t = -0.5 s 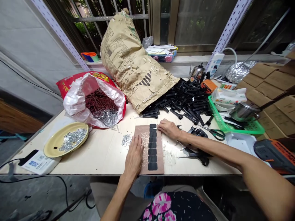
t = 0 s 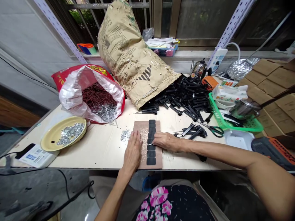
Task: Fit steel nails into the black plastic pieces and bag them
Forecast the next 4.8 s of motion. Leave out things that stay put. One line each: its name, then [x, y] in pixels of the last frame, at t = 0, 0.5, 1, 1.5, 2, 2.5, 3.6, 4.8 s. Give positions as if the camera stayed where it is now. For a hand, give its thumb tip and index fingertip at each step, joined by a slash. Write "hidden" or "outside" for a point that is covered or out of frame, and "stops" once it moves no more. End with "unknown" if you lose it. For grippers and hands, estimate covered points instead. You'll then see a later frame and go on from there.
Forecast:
black plastic piece with nail: [162, 142] [171, 120] hidden hidden hidden hidden hidden hidden
black plastic piece with nail: [149, 112] [149, 112] [148, 113] [148, 112] [150, 132] [153, 136] [163, 135] [163, 145]
left hand: [142, 142]/[142, 132] [140, 143]/[140, 133] [117, 140]/[119, 137] [119, 142]/[121, 140] [117, 139]/[118, 139] [122, 139]/[124, 138] [131, 138]/[135, 134] [134, 141]/[135, 136]
right hand: [155, 143]/[157, 146] [159, 122]/[160, 123] [141, 114]/[142, 116] [142, 114]/[139, 114] [131, 134]/[127, 133] [132, 138]/[130, 137] [146, 135]/[146, 136] [157, 146]/[159, 148]

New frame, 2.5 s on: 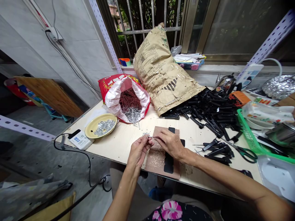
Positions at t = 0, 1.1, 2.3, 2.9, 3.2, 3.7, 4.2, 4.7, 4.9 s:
black plastic piece with nail: [175, 141] [184, 143] [182, 153] [184, 153] [211, 146] hidden hidden hidden hidden
left hand: [149, 137]/[149, 137] [155, 139]/[157, 137] [155, 143]/[156, 138] [155, 143]/[155, 139] [154, 144]/[155, 139] [136, 136]/[138, 135] [142, 133]/[145, 133] [141, 132]/[142, 133] [144, 131]/[145, 132]
right hand: [157, 139]/[154, 138] [168, 139]/[168, 141] [177, 153]/[177, 156] [178, 147]/[178, 150] [197, 146]/[199, 148] [163, 118]/[163, 118] [164, 119]/[161, 118] [167, 119]/[165, 120] [161, 124]/[156, 121]

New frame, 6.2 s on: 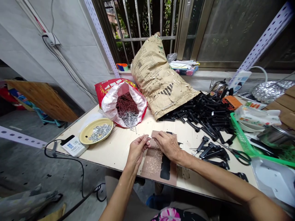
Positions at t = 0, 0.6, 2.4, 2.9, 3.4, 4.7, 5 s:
black plastic piece with nail: [170, 142] [171, 144] hidden [179, 157] [210, 146] hidden hidden
bunch of black plastic pieces with nails: [214, 154] [214, 154] [214, 154] [214, 154] [214, 154] [223, 164] [223, 164]
left hand: [149, 138]/[148, 136] [151, 139]/[150, 138] [158, 150]/[158, 140] [158, 150]/[158, 140] [159, 149]/[159, 140] [215, 171]/[214, 170] [214, 165]/[214, 166]

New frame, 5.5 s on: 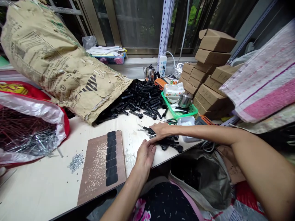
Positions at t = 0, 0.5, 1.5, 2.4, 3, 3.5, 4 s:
bunch of black plastic pieces with nails: [166, 140] [164, 142] [176, 124] hidden hidden hidden hidden
black plastic piece with nail: hidden [123, 144] [123, 144] [123, 144] [143, 146] hidden hidden
black plastic piece with nail: hidden hidden hidden [169, 150] [217, 163] hidden hidden
left hand: [151, 141]/[148, 140] [149, 147]/[145, 144] [174, 144]/[170, 135] [161, 164]/[160, 156] [142, 149]/[147, 145] [164, 162]/[168, 154] [136, 138]/[138, 129]
right hand: [150, 140]/[151, 130] [149, 139]/[146, 132] [177, 108]/[175, 101] [172, 154]/[169, 148] [209, 165]/[205, 158] [163, 123]/[162, 124] [153, 118]/[151, 117]

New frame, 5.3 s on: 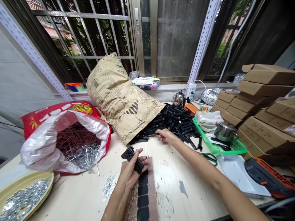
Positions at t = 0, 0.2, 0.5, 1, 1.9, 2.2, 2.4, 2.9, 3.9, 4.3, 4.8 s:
bundle of black plastic pieces: [133, 159] [139, 160] [134, 157] [132, 161] [123, 165] [101, 180] [71, 201] [53, 215] outside [40, 218] [55, 207]
black plastic piece: hidden hidden [155, 149] [159, 152] [133, 158] hidden hidden hidden hidden hidden hidden
steel nail: hidden hidden hidden hidden hidden hidden hidden hidden hidden [85, 175] [59, 174]
left hand: [141, 151]/[142, 150] [146, 151]/[147, 150] [142, 152]/[140, 149] [142, 155]/[138, 154] [131, 160]/[130, 157] [112, 177]/[113, 173] [92, 190]/[90, 186] [75, 204]/[73, 202] [74, 209]/[70, 207] [66, 204]/[64, 198] [77, 201]/[76, 197]

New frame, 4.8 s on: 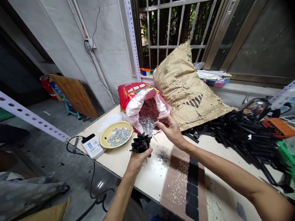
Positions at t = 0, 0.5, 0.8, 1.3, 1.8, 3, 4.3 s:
bundle of black plastic pieces: [141, 144] [138, 146] [135, 141] [144, 141] [136, 140] [144, 139] [146, 135]
left hand: [153, 149]/[150, 145] [150, 146]/[147, 143] [147, 144]/[144, 141] [153, 146]/[150, 145] [145, 143]/[141, 142] [150, 143]/[146, 141] [147, 143]/[146, 136]
right hand: [157, 125]/[159, 121] [153, 129]/[155, 131] [156, 132]/[152, 126] [151, 131]/[149, 124] [154, 131]/[155, 133] [146, 126]/[144, 125] [155, 134]/[150, 137]

